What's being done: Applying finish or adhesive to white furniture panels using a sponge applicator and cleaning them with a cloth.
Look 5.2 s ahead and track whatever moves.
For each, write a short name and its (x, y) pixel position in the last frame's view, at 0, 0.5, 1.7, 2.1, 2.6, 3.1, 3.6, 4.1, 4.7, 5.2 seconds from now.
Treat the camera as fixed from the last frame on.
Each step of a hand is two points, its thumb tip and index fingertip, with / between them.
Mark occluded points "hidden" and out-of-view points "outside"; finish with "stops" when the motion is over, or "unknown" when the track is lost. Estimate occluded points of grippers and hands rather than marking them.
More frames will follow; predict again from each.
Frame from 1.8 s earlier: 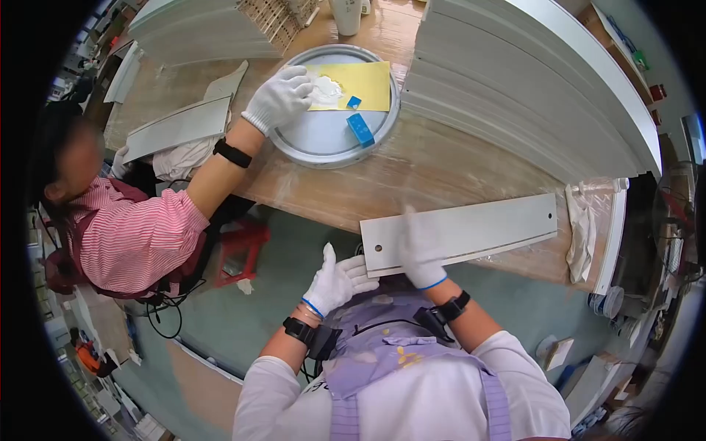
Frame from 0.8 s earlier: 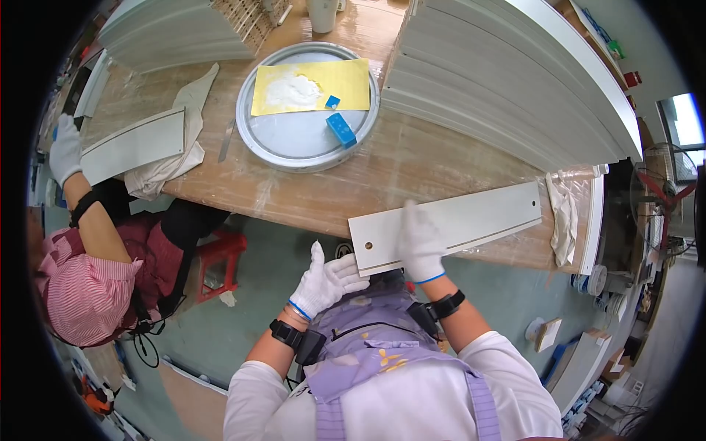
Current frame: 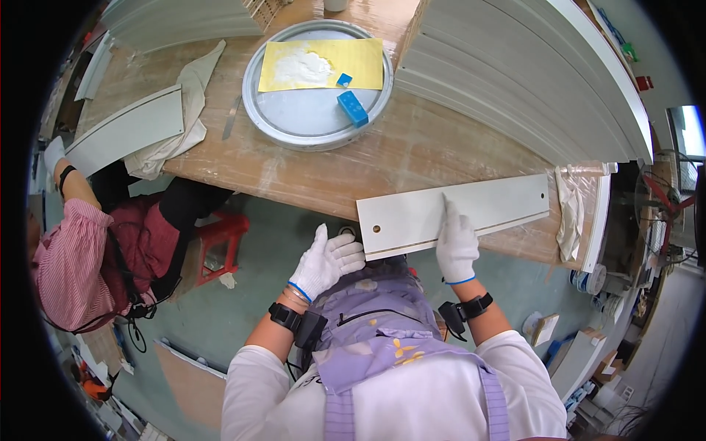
white grooved furniture panel: (460, 214) (457, 212) (448, 206) (444, 202) (453, 211) (447, 218) (475, 210) (474, 210) (461, 198) (457, 220)
left hand: (317, 223)/(350, 239) (330, 216)/(360, 232) (434, 228)/(425, 198) (307, 241)/(281, 221) (374, 254)/(389, 232) (366, 249)/(350, 233) (382, 223)/(383, 208) (391, 224)/(380, 192) (365, 213)/(356, 198) (352, 226)/(368, 218)
right hand: (446, 225)/(446, 201) (379, 273)/(371, 256) (450, 216)/(452, 187) (548, 194)/(551, 184) (556, 196)/(553, 191) (528, 189)/(534, 188) (420, 253)/(435, 205) (581, 213)/(588, 199) (569, 198)/(559, 190) (479, 193)/(477, 181)

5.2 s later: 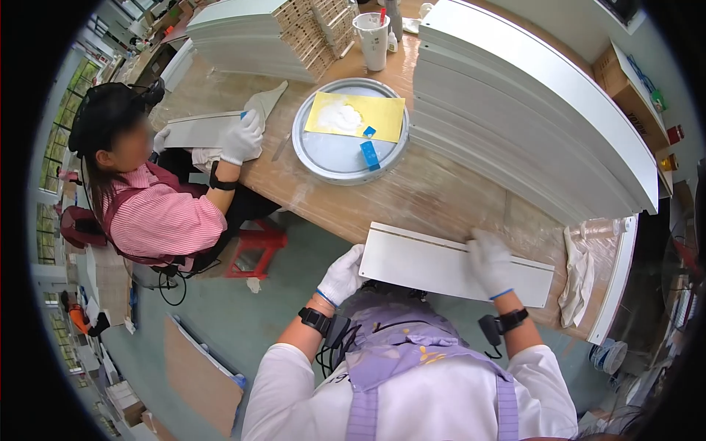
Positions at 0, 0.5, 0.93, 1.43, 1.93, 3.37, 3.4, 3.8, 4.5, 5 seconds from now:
white grooved furniture panel: (460, 270) (468, 270) (473, 265) (475, 273) (480, 277) hidden hidden (478, 277) stops
blue sponge applicator block: (370, 155) (369, 152) (384, 151) (428, 188) (412, 205) (384, 213) (385, 215) (379, 214) (380, 220) (383, 213)
left hand: (356, 250)/(371, 247) (369, 257)/(388, 247) (380, 264)/(394, 250) (383, 280)/(394, 257) (389, 293)/(398, 267) unknown
right hand: (475, 243)/(476, 232) (390, 168)/(368, 153) (395, 151)/(386, 139) (440, 164)/(421, 166) (423, 187)/(413, 179) (396, 225)/(367, 192) (396, 225)/(367, 193) (390, 226)/(360, 193) (389, 228)/(360, 198) (390, 227)/(369, 192)

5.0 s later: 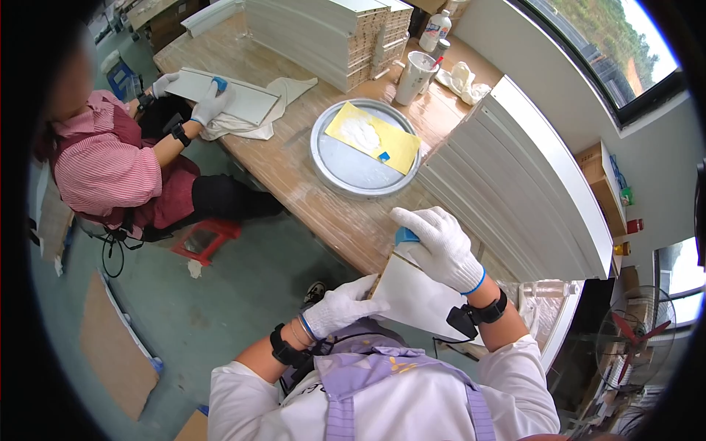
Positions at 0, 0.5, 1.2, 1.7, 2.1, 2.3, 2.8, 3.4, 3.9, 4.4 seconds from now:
white grooved furniture panel: (443, 311) (436, 307) (409, 278) (411, 277) (410, 276) (408, 276) (408, 283) (449, 292) (461, 316) (474, 327)
blue sponge applicator block: (407, 236) (426, 232) (441, 260) (448, 267) (447, 265) (447, 267) (448, 274) (477, 293) (442, 349) (426, 363)
left hand: (389, 305)/(392, 280) (380, 291)/(387, 277) (369, 264)/(375, 264) (375, 259)/(383, 265) (374, 258)/(383, 266) (374, 258)/(382, 265) (373, 264)/(381, 270) (383, 250)/(393, 252) (391, 294)/(427, 286) (432, 313)/(445, 302)
right hand: (406, 249)/(401, 214) (425, 243)/(430, 207) (455, 251)/(441, 248) (462, 266)/(449, 258) (459, 266)/(445, 260) (460, 268)/(444, 264) (461, 275)/(442, 270) (493, 292)/(481, 280) (430, 352)/(473, 334) (413, 362)/(458, 349)

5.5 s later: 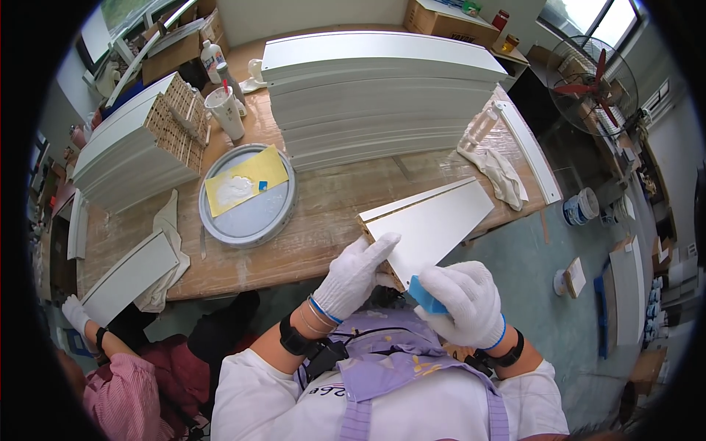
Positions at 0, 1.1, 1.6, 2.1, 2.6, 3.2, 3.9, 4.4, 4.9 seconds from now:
white grooved furniture panel: (436, 224) (439, 224) (438, 225) (438, 224) (389, 234) (372, 251) stops
blue sponge applicator block: (427, 294) (437, 290) (433, 298) (425, 293) (447, 245) (463, 195) (492, 218) (490, 214) (491, 211)
left hand: (389, 239)/(396, 239) (381, 267)/(400, 236) (386, 246)/(388, 242) (373, 244)/(381, 247) (300, 264)/(307, 258) (285, 275)/(288, 272) (281, 276)/(283, 273) (282, 271)/(286, 271) (284, 268)/(290, 273)
right hand: (422, 308)/(425, 275) (428, 302)/(443, 271) (428, 310)/(438, 278) (420, 299)/(432, 269) (458, 239)/(452, 230) (474, 192)/(464, 186) (493, 213)/(496, 206) (490, 212)/(495, 203) (489, 213)/(495, 199)

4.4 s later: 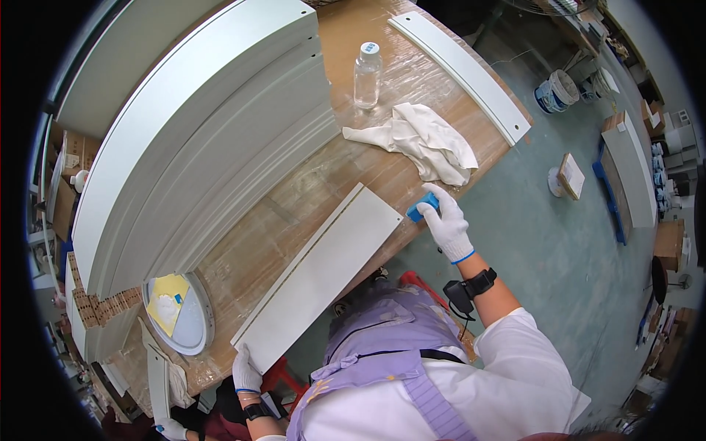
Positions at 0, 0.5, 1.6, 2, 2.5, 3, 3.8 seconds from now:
blue sponge applicator block: (422, 207) (420, 208) (417, 221) (417, 225) (400, 244) (370, 277) (395, 186)
right hand: (421, 207)/(428, 186) (417, 213)/(422, 188) (413, 232)/(417, 209) (410, 237)/(414, 217) (398, 253)/(400, 235) (373, 279)/(373, 268) (407, 167)/(402, 168)

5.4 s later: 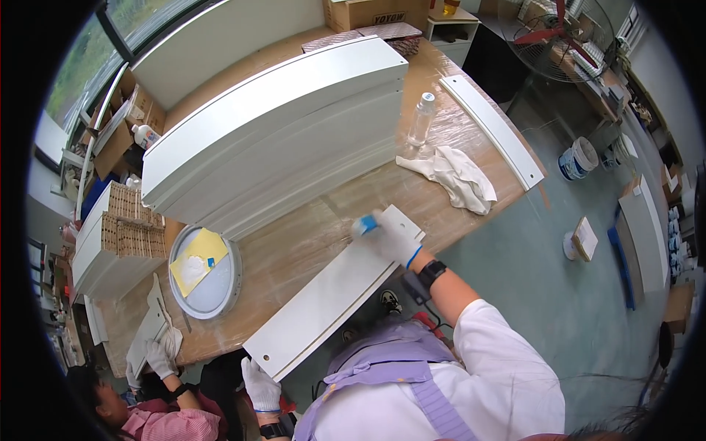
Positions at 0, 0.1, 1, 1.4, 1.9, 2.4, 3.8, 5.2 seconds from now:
white grooved furniture panel: (336, 293) (341, 290) (321, 297) (304, 309) (315, 315) (328, 298) (494, 124) (499, 107)
blue sponge applicator block: (366, 225) (412, 187) (362, 229) (299, 274) (232, 286) (221, 286) stops
white grooved furniture panel: (263, 94) (263, 94) (263, 94) (263, 94) (263, 94) (263, 94) (263, 94) (259, 111)
left hand: (254, 360)/(258, 349) (260, 355)/(266, 351) (230, 353)/(261, 335) (228, 353)/(259, 332) (273, 360)/(277, 343) (272, 351)/(270, 336) (342, 236)/(339, 227) (150, 195)/(151, 202)
right hand: (374, 214)/(360, 221) (419, 182)/(408, 182) (370, 210)/(360, 220) (300, 254)/(293, 260) (241, 293)/(230, 281) (265, 303)/(256, 285) (503, 114)/(507, 127) (399, 73)/(398, 68)

